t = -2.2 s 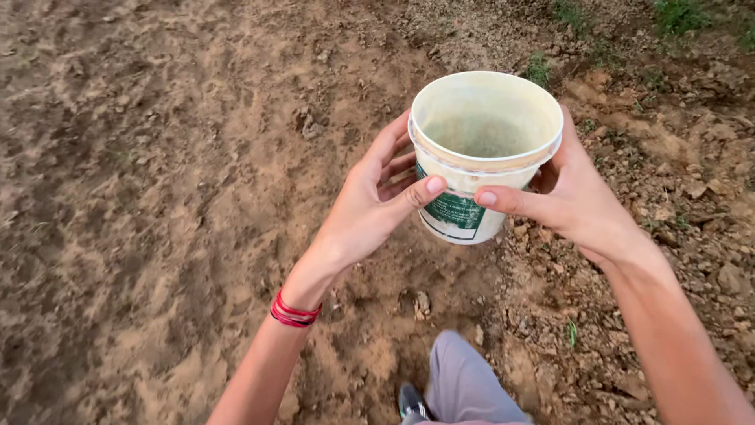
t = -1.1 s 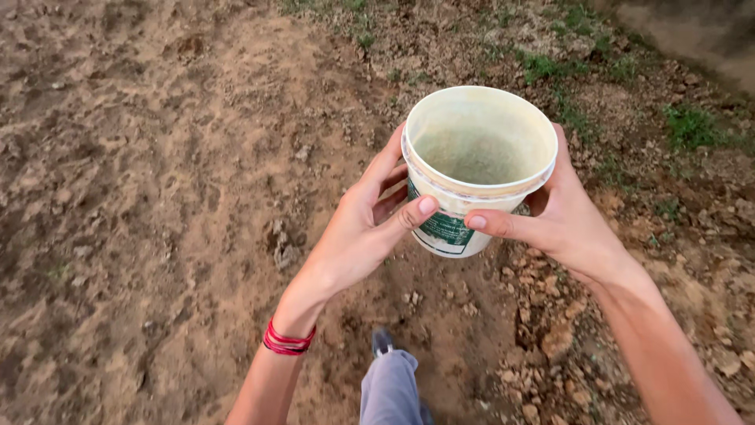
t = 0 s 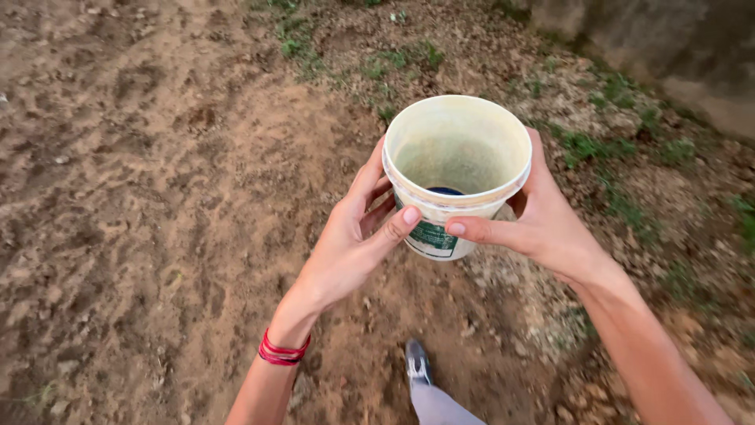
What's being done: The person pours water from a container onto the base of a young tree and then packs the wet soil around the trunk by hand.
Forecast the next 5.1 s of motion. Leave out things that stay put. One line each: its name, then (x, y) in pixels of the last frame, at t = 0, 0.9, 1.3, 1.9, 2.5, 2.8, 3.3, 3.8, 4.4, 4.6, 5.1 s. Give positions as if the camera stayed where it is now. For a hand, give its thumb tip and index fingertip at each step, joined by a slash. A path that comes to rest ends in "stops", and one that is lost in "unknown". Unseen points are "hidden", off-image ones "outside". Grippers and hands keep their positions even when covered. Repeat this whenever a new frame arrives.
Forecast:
small white plastic tub with green label: (453, 175) outside outside outside outside outside outside outside outside outside outside
left hand: (418, 212)/(390, 129) outside outside outside outside outside outside outside outside outside outside
right hand: (452, 230)/(484, 128) (369, 12)/outside outside outside outside outside outside outside outside outside outside

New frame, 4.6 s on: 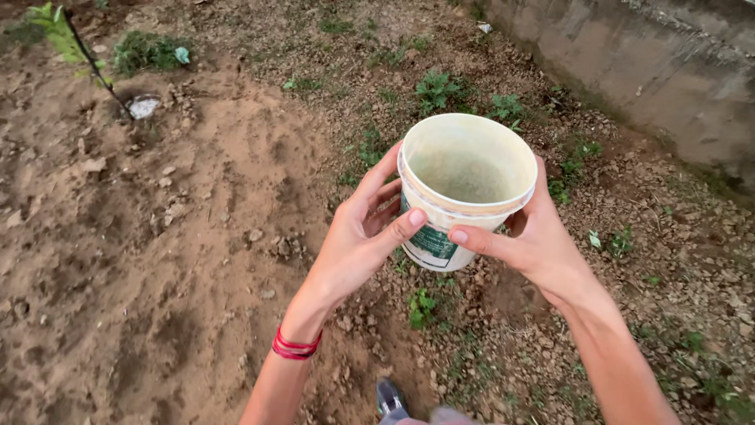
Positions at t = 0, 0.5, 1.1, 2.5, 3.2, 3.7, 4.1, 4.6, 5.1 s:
small white plastic tub with green label: (464, 191) (421, 55) outside outside outside outside outside outside outside
left hand: (422, 216)/(403, 144) (390, 68)/(382, 27) outside outside outside outside outside outside outside
right hand: (455, 237)/(496, 144) (412, 81)/(446, 32) outside outside outside outside outside outside outside

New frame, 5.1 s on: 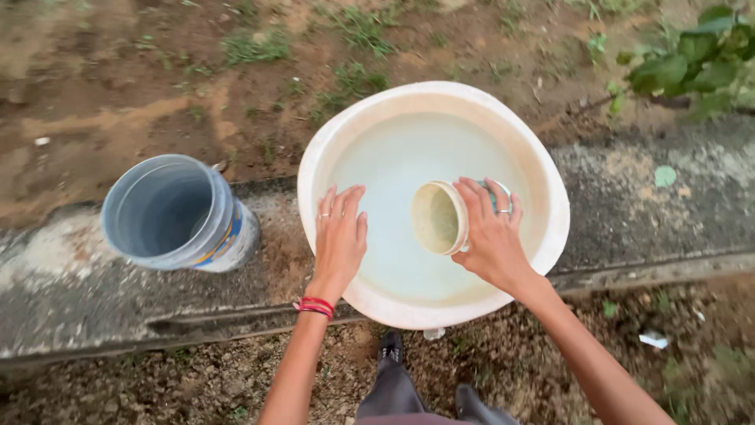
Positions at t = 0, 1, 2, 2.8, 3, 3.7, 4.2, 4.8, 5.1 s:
small white plastic tub with green label: (460, 217) (404, 205) (373, 227) (426, 205) (445, 204) (724, 355) outside hidden hidden
left hand: (363, 215)/(361, 189) (346, 192)/(350, 177) (342, 191)/(346, 176) (399, 242)/(395, 168) (425, 258)/(416, 162) (662, 416)/(717, 269) outside unknown
right hand: (453, 256)/(459, 185) (397, 237)/(391, 178) (371, 264)/(386, 206) (403, 240)/(460, 182) (420, 245)/(484, 181) (633, 390)/outside outside unknown

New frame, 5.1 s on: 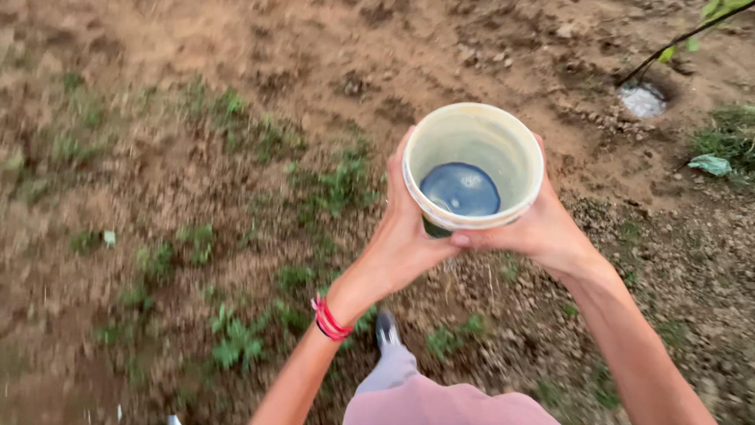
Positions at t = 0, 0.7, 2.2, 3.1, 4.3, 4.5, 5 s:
small white plastic tub with green label: (472, 169) outside outside outside outside outside outside
left hand: (476, 241)/(413, 130) (449, 46)/outside outside outside outside outside outside
right hand: (458, 244)/(492, 130) (443, 43)/outside outside outside outside outside outside

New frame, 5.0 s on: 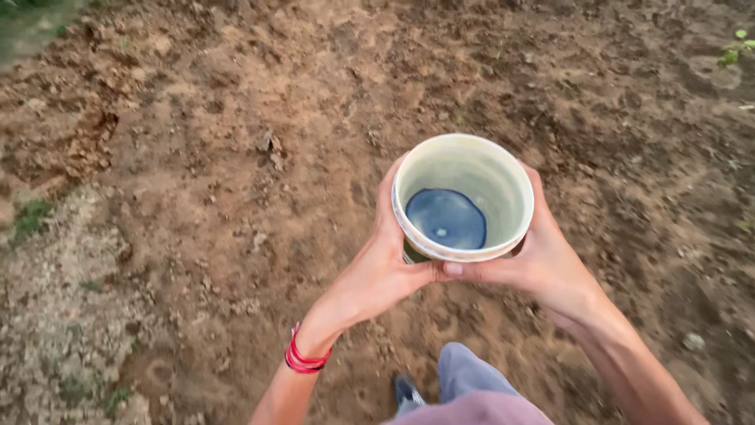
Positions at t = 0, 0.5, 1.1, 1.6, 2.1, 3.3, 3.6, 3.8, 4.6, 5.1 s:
small white plastic tub with green label: (461, 199) (394, 32) outside outside outside outside outside outside outside outside
left hand: (460, 271)/(407, 155) (399, 77)/(357, 11) outside outside outside outside outside outside outside outside
right hand: (447, 272)/(486, 160) (390, 69)/(409, 7) outside outside outside outside outside outside outside outside

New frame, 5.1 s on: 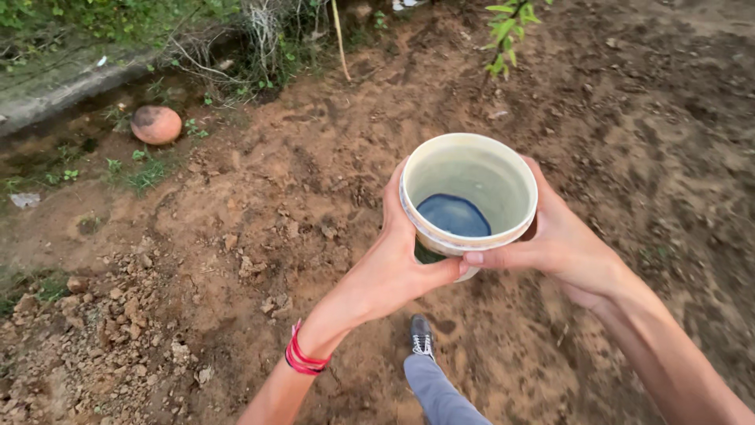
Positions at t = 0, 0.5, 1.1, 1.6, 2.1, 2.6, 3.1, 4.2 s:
small white plastic tub with green label: (467, 199) (429, 53) outside outside outside outside outside (361, 62)
left hand: (472, 266)/(411, 152) (434, 94)/(391, 26) (401, 2)/outside outside outside outside outside (352, 59)/(353, 62)
right hand: (472, 263)/(481, 162) (433, 91)/(440, 34) outside outside outside outside outside (362, 70)/(366, 56)

